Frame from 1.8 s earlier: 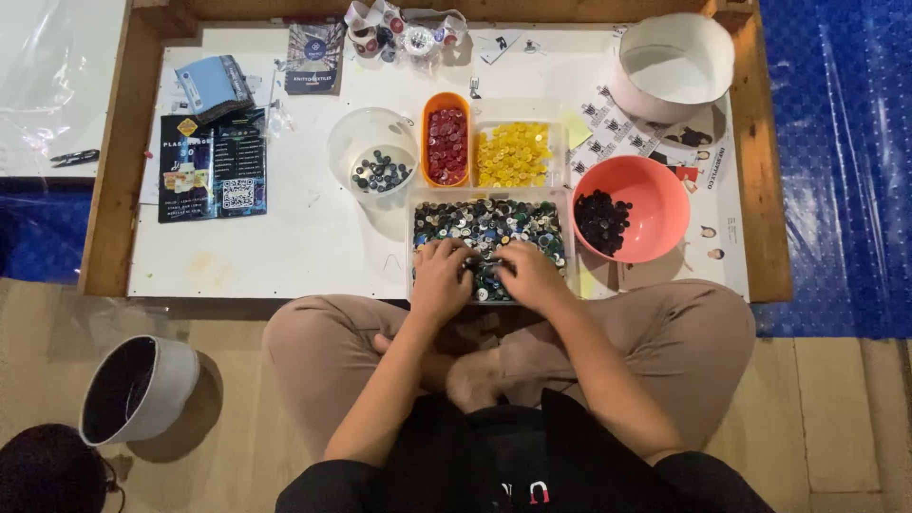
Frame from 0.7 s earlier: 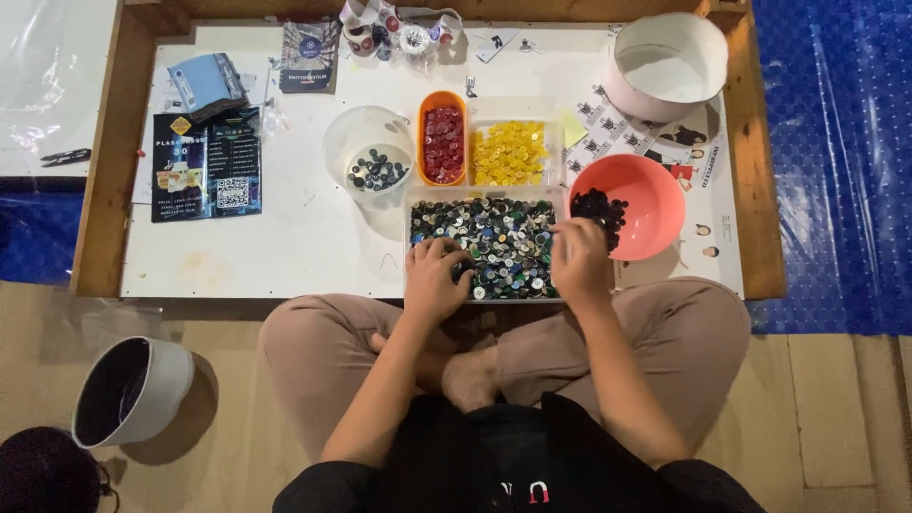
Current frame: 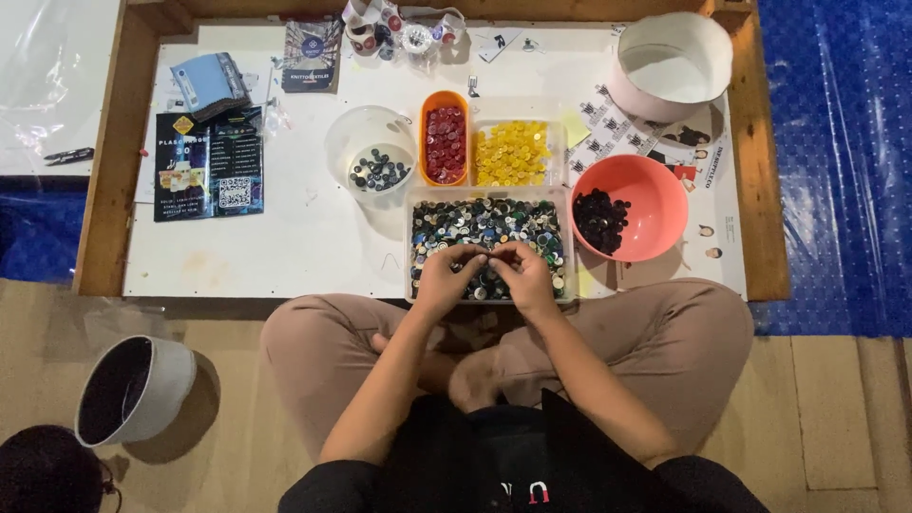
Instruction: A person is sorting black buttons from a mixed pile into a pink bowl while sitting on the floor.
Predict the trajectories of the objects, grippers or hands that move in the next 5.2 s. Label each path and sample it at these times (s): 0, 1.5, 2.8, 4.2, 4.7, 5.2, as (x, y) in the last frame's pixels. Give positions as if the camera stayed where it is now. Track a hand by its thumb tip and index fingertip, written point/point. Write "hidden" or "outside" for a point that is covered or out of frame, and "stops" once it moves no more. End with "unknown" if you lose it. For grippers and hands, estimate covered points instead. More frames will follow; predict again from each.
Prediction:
left hand: (484, 256)/(486, 248) (481, 276)/(482, 266) (498, 283)/(483, 246) (456, 230)/(461, 213) (485, 242)/(474, 228) (478, 240)/(477, 238)
right hand: (490, 261)/(491, 252) (483, 271)/(479, 263) (506, 272)/(502, 245) (540, 239)/(530, 226) (532, 238)/(520, 231) (521, 238)/(512, 233)

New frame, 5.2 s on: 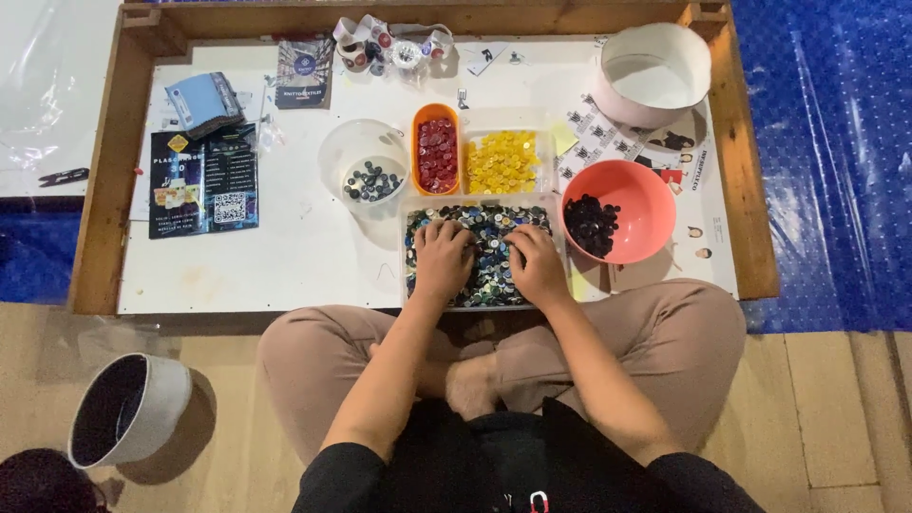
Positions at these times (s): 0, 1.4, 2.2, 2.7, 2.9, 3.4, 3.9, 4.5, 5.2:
left hand: (471, 248)/(470, 245) (481, 255)/(480, 247) (477, 249)/(478, 244) (474, 246)/(475, 242) (473, 247)/(471, 246) (472, 246)/(475, 239) (478, 255)/(480, 248) (478, 248)/(476, 246) (483, 257)/(488, 256)
right hand: (513, 243)/(504, 239) (505, 245)/(507, 244) (508, 244)/(507, 244) (508, 245)/(507, 244) (509, 244)/(508, 241) (512, 242)/(510, 243) (512, 242)/(511, 244) (577, 227)/(574, 232) (495, 261)/(500, 254)

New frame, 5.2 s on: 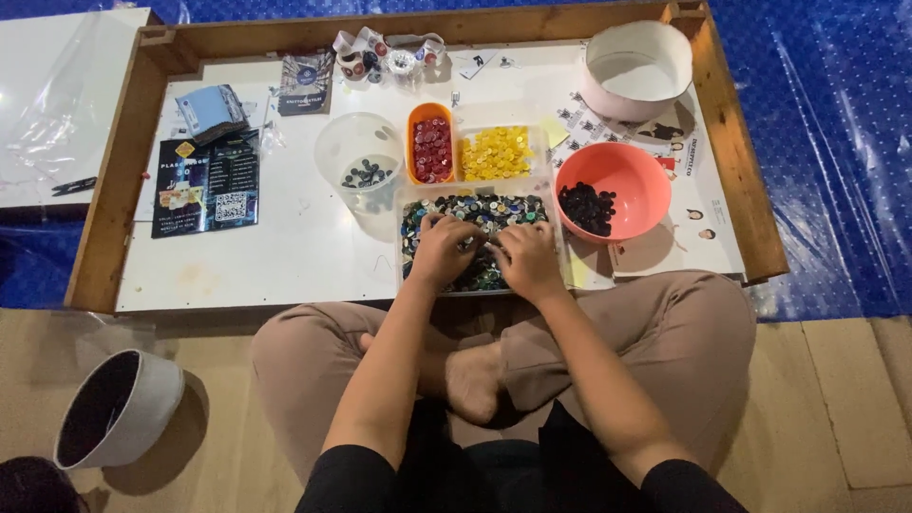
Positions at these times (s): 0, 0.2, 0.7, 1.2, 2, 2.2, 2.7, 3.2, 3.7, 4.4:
left hand: (477, 242)/(482, 239) (478, 242)/(488, 237) (464, 225)/(474, 220) (452, 242)/(452, 237) (466, 257)/(467, 249) (466, 257)/(467, 249) (468, 261)/(472, 251) (466, 250)/(465, 247) (460, 247)/(460, 247) (478, 266)/(475, 246)
right hand: (490, 247)/(494, 240) (494, 244)/(497, 242) (504, 236)/(505, 237) (506, 235)/(506, 234) (581, 209)/(582, 201) (502, 243)/(499, 242) (484, 260)/(485, 246) (490, 251)/(497, 249) stops

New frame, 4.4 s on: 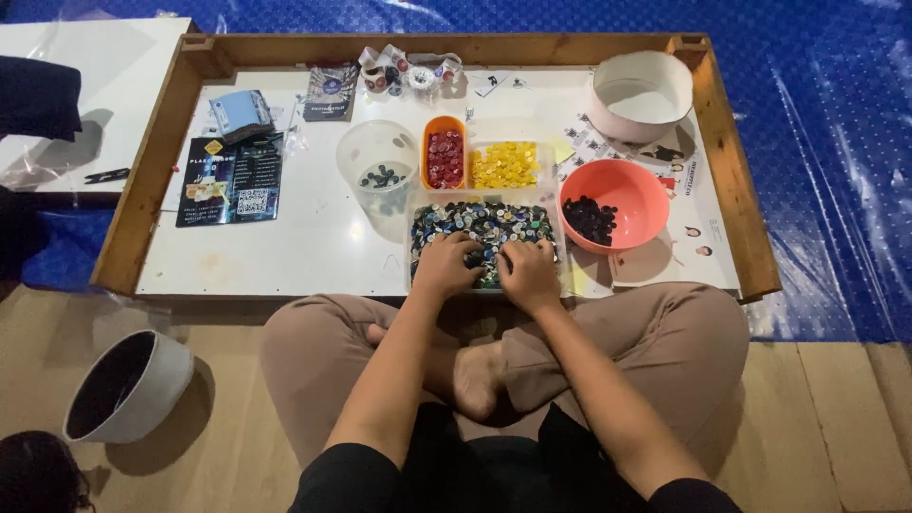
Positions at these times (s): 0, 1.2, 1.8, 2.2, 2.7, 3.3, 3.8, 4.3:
black button: hidden hidden hidden (491, 249) (492, 249) (566, 227) hidden hidden
left hand: (483, 270)/(481, 251) (476, 253)/(476, 251) (482, 253)/(481, 251) (484, 256)/(483, 253) (481, 257)/(484, 255) (487, 261)/(460, 223) (477, 267)/(473, 237) (471, 250)/(471, 230)
right hand: (498, 256)/(502, 257) (498, 264)/(493, 242) (492, 254)/(490, 248) (492, 253)/(491, 247) (492, 257)/(491, 252) (560, 233)/(563, 229) (559, 235)/(559, 224) (533, 252)/(515, 233)

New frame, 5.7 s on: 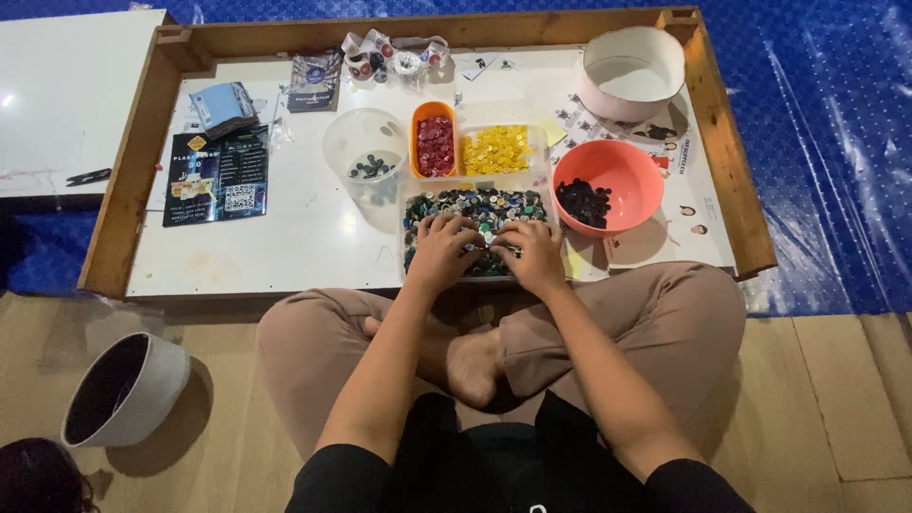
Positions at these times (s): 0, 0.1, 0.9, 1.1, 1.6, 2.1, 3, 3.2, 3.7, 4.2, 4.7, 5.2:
black button: hidden hidden hidden hidden hidden hidden (499, 235) (503, 231) (581, 209) hidden hidden hidden
black button: hidden hidden hidden hidden hidden hidden hidden hidden hidden hidden (512, 226) (584, 204)
left hand: (478, 252)/(477, 247) (478, 253)/(477, 247) (466, 241)/(466, 239) (467, 240)/(467, 239) (469, 239)/(472, 232) (468, 245)/(471, 235) (471, 238)/(476, 228) (468, 239)/(474, 229) (467, 236)/(474, 229) (470, 248)/(479, 235) stops
right hand: (494, 246)/(495, 243) (495, 246)/(496, 244) (579, 215)/(575, 219) (589, 216)/(586, 218) (491, 243)/(489, 231) (495, 244)/(493, 236) (493, 238)/(495, 235) (501, 228)/(501, 232) (584, 208)/(571, 215) (486, 255)/(484, 242) (504, 228)/(508, 226) (586, 209)/(578, 206)

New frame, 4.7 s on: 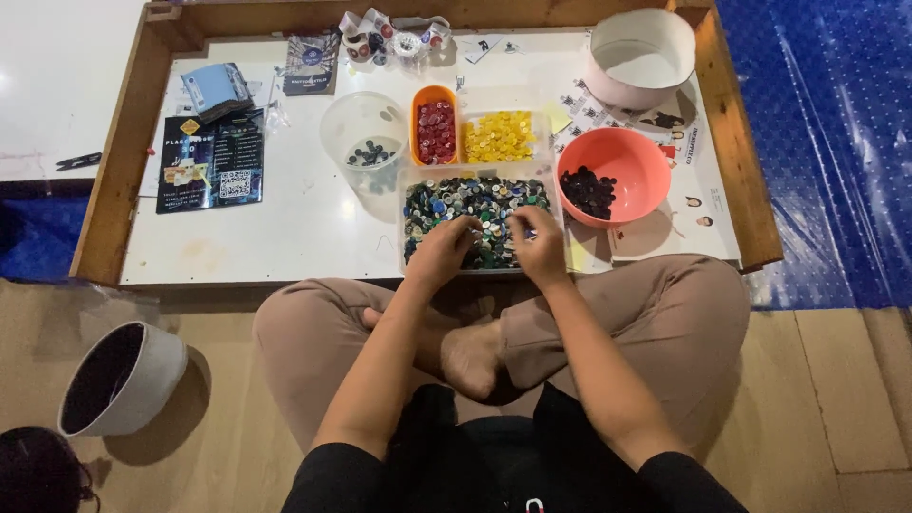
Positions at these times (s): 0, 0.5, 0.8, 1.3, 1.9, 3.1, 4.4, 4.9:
black button: (514, 215) (589, 193) hidden hidden hidden hidden hidden hidden
black button: hidden hidden (495, 218) (521, 210) (592, 195) hidden hidden hidden
black button: hidden hidden hidden hidden hidden (508, 215) (598, 196) hidden
left hand: (473, 235)/(480, 228) (468, 232)/(475, 227) (467, 233)/(482, 217) (456, 227)/(466, 204) (453, 225)/(451, 213) (477, 235)/(476, 224) (481, 243)/(479, 238) (478, 246)/(473, 242)
right hand: (506, 217)/(510, 215) (591, 198)/(583, 195) (494, 225)/(492, 218) (513, 212)/(515, 213) (598, 199)/(585, 193) (504, 217)/(497, 216) (593, 196)/(606, 189) (480, 243)/(480, 230)

